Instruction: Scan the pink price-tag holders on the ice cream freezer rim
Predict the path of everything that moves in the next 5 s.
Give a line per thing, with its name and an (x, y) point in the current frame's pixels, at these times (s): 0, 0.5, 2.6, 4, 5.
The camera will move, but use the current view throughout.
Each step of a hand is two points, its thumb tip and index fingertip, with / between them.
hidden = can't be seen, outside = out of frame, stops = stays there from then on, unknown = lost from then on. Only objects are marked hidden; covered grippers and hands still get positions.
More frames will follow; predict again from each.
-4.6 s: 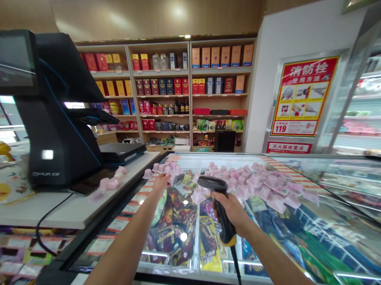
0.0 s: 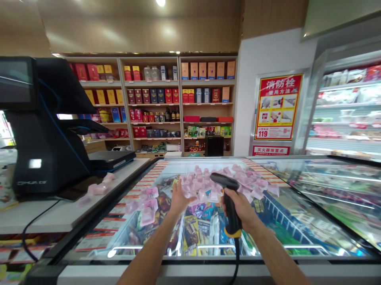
black and yellow barcode scanner: (229, 200) (223, 195) (212, 202) (193, 216) (202, 209)
small pink plastic cup: hidden (195, 174) hidden (170, 179) (163, 192)
left hand: (194, 198)/(182, 180) (206, 191)/(197, 172) unknown
right hand: (225, 189)/(223, 198) (220, 184)/(217, 192) (207, 190)/(206, 201) (187, 203)/(188, 211) (196, 198)/(197, 209)

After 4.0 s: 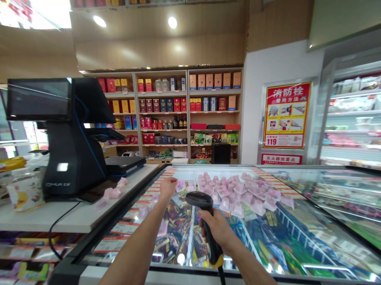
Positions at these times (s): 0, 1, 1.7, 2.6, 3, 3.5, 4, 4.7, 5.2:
black and yellow barcode scanner: (207, 223) (215, 217) (212, 219) (218, 215) (213, 216) (206, 223) (210, 222) (213, 215) (208, 214)
small pink plastic cup: (180, 186) (175, 198) (179, 189) (177, 195) (175, 197) (170, 197) (177, 189) (178, 196) hidden
left hand: (178, 182)/(176, 180) (176, 204)/(177, 198) (175, 185)/(178, 188) (178, 193)/(176, 189) (175, 202)/(176, 193) (168, 191)/(168, 190) (172, 183)/(175, 182) (176, 189)/(173, 187) (164, 191)/(162, 188)
right hand: (201, 210)/(201, 219) (209, 205)/(209, 217) (207, 207)/(207, 218) (212, 202)/(212, 214) (209, 205)/(209, 217) (200, 208)/(200, 218) (206, 207)/(205, 221) (209, 203)/(207, 215) (203, 202)/(203, 212)

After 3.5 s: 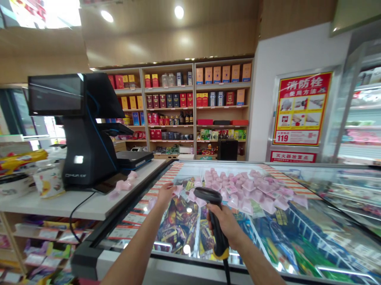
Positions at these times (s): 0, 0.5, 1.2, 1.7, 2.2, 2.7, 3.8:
black and yellow barcode scanner: (214, 218) (219, 217) (222, 211) (216, 208) (211, 214) (214, 214) (210, 217)
small pink plastic cup: (178, 191) (185, 183) (185, 190) hidden hidden hidden hidden
small pink plastic cup: hidden hidden hidden hidden (178, 184) (179, 183) (155, 198)
left hand: (176, 185)/(176, 184) (180, 177)/(182, 177) (183, 183)/(181, 182) (171, 185)/(170, 181) (175, 179)/(176, 178) (175, 178)/(176, 178) (160, 195)/(160, 196)
right hand: (208, 203)/(209, 213) (215, 202)/(214, 216) (217, 198)/(216, 210) (211, 197)/(212, 207) (206, 202)/(206, 212) (209, 202)/(209, 211) (204, 204)/(205, 214)

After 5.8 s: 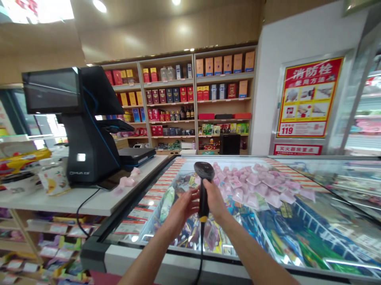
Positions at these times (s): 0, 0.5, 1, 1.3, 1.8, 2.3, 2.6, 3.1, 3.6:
black and yellow barcode scanner: (204, 188) (57, 196) (69, 237) (137, 243) (131, 238) (103, 236) (99, 243) (126, 240) (155, 232)
small pink plastic cup: hidden (209, 201) (194, 193) (192, 185) (193, 183) (175, 187) (165, 190) stops
small pink plastic cup: hidden hidden hidden hidden hidden hidden (199, 180) (199, 182) (213, 178)
left hand: (191, 188)/(197, 190) (82, 190)/(91, 191) (67, 233)/(78, 234) (142, 238)/(148, 240) (136, 229)/(144, 235) (116, 222)/(118, 227) (110, 234)/(112, 237) (135, 224)/(139, 230) (162, 218)/(166, 225)
right hand: (204, 181)/(198, 183) (210, 235)/(205, 229) (196, 189)/(193, 190) (196, 183)/(193, 182) (198, 179)/(194, 176) unknown

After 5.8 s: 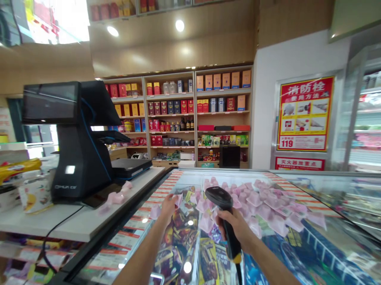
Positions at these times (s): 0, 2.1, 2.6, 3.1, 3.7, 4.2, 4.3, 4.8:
black and yellow barcode scanner: (226, 219) (225, 221) (224, 225) (228, 219) (237, 210) (239, 208) (237, 210) (227, 223)
small pink plastic cup: (178, 200) (162, 202) stops
small pink plastic cup: hidden (188, 192) (184, 193) (181, 194) (162, 197) (161, 202) stops
small pink plastic cup: hidden hidden hidden hidden (203, 204) (202, 199) (199, 197) (188, 191)
left hand: (179, 197)/(180, 196) (189, 198)/(185, 192) (185, 200)/(183, 191) (181, 200)/(179, 191) (161, 201)/(159, 192) (202, 196)/(200, 195) (196, 193)/(195, 193) (183, 188)/(186, 188)
right hand: (218, 210)/(219, 219) (221, 207)/(217, 213) (219, 212)/(214, 217) (222, 207)/(218, 213) (232, 198)/(231, 202) (234, 197)/(231, 201) (232, 199)/(228, 203) (221, 210)/(217, 215)

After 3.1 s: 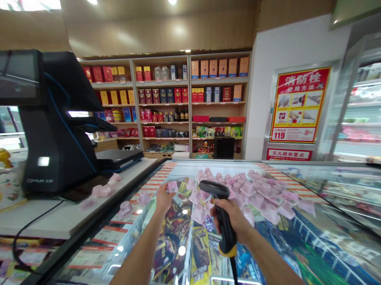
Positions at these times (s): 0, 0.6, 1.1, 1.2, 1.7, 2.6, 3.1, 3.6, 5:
black and yellow barcode scanner: (221, 212) (231, 202) (234, 200) (231, 202) (221, 216) (222, 213) (226, 207) (232, 201) (215, 218)
small pink plastic cup: (172, 187) (151, 191) (148, 196) stops
small pink plastic cup: hidden (195, 196) (194, 191) (191, 189) (180, 184) (179, 185) (159, 195) (150, 196) (150, 196)
small pink plastic cup: (199, 214) (199, 214) (199, 214) (199, 214) (199, 214) (199, 214) (199, 214) (199, 214) (175, 189)
left hand: (173, 192)/(171, 184) (151, 195)/(149, 185) (195, 188)/(193, 187) (189, 185)/(188, 185) (175, 180)/(178, 180) (176, 181)/(178, 181) (156, 194)/(156, 189) (190, 203)/(189, 197) (172, 190)/(173, 186)
right hand: (216, 200)/(212, 206) (227, 190)/(225, 194) (229, 189)/(225, 193) (226, 191)/(222, 195) (215, 202)/(210, 208) (217, 200)/(212, 206) (220, 195)/(217, 201) (228, 190)/(225, 194) (209, 205)/(205, 214)

